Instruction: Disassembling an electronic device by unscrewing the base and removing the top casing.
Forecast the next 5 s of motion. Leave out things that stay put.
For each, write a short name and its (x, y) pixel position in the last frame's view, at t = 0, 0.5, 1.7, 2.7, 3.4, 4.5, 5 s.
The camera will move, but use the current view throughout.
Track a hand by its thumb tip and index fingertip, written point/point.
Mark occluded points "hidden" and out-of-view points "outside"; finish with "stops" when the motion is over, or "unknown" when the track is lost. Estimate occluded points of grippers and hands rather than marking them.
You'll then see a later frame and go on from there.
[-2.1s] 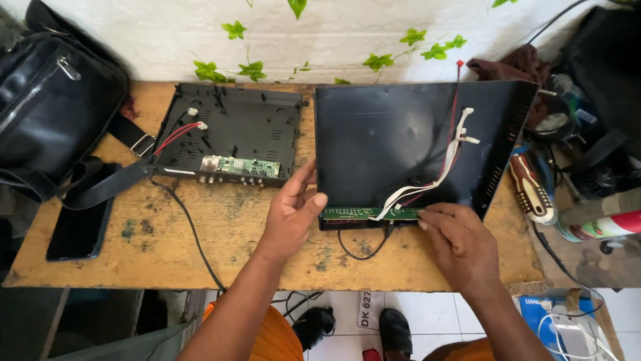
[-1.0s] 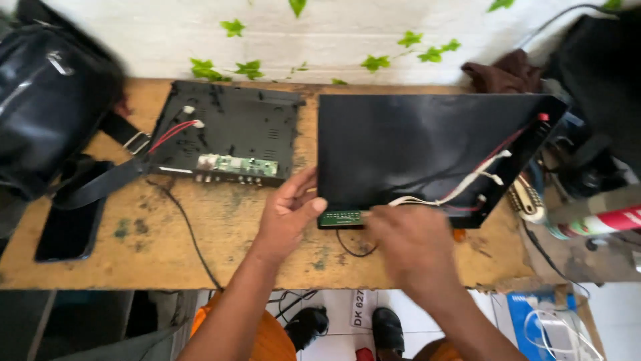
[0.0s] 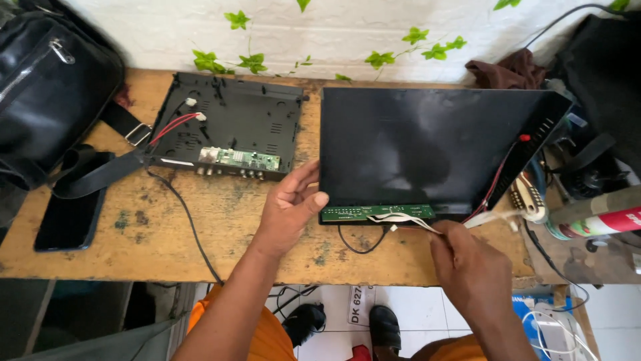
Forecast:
black metal top casing with attached front circuit board and ribbon wires: (423, 153) (400, 150) (403, 148) (390, 154) (387, 154) (393, 160) (392, 163)
left hand: (324, 197)/(319, 161) (322, 190)/(313, 156) (324, 189)/(312, 156) (321, 186)/(313, 162) (319, 183)/(313, 160) (321, 182)/(307, 174) (258, 188)/(265, 195)
right hand: (433, 239)/(439, 230) (436, 241)/(442, 214) (461, 235)/(462, 223) (471, 232)/(471, 220) (487, 228)/(490, 214) (469, 230)/(470, 210) (464, 229)/(468, 206)

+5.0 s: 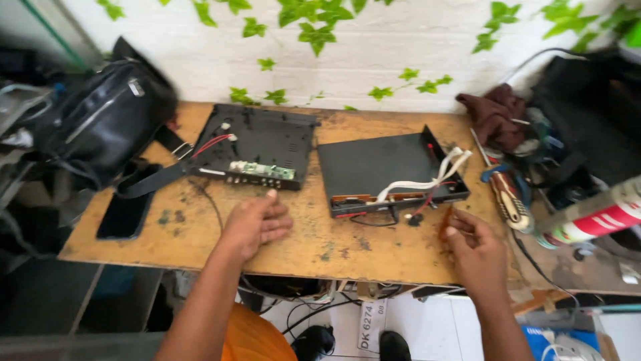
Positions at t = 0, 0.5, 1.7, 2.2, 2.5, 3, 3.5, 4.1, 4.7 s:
black metal top casing with attached front circuit board and ribbon wires: (387, 174) (387, 174) (390, 161) (397, 159) (395, 158) (401, 158) (400, 159) (403, 161) (404, 164)
left hand: (275, 191)/(280, 201) (318, 180)/(318, 194) (343, 197)/(341, 182) (343, 203)/(340, 181) (344, 203)/(337, 182) (344, 208)/(338, 183) (346, 214)/(336, 182) stops
right hand: (451, 231)/(455, 212) (452, 231)/(456, 212) (449, 230)/(451, 218) (410, 227)/(407, 218) (384, 219)/(380, 210) (393, 222)/(386, 219) (398, 211)/(395, 204) (390, 241)/(385, 234) (423, 224)/(430, 212)

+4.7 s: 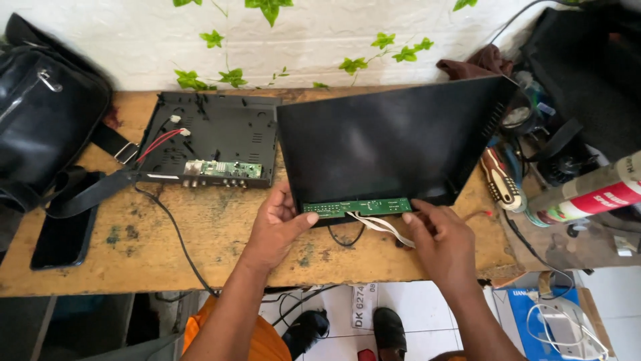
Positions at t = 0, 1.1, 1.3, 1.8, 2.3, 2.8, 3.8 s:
black metal top casing with attached front circuit board and ribbon wires: (383, 150) (359, 146) (357, 146) (350, 155) stops
left hand: (319, 215)/(306, 181) (307, 201)/(302, 174) (302, 198)/(297, 176) (302, 198)/(286, 167) (300, 196)/(269, 165) (296, 195)/(267, 164) (290, 194)/(269, 165)
right hand: (408, 217)/(414, 203) (373, 230)/(394, 208) (381, 228)/(388, 208) (397, 201)/(393, 191) (381, 225)/(377, 222) (366, 206)/(366, 218) (365, 206)/(363, 217)

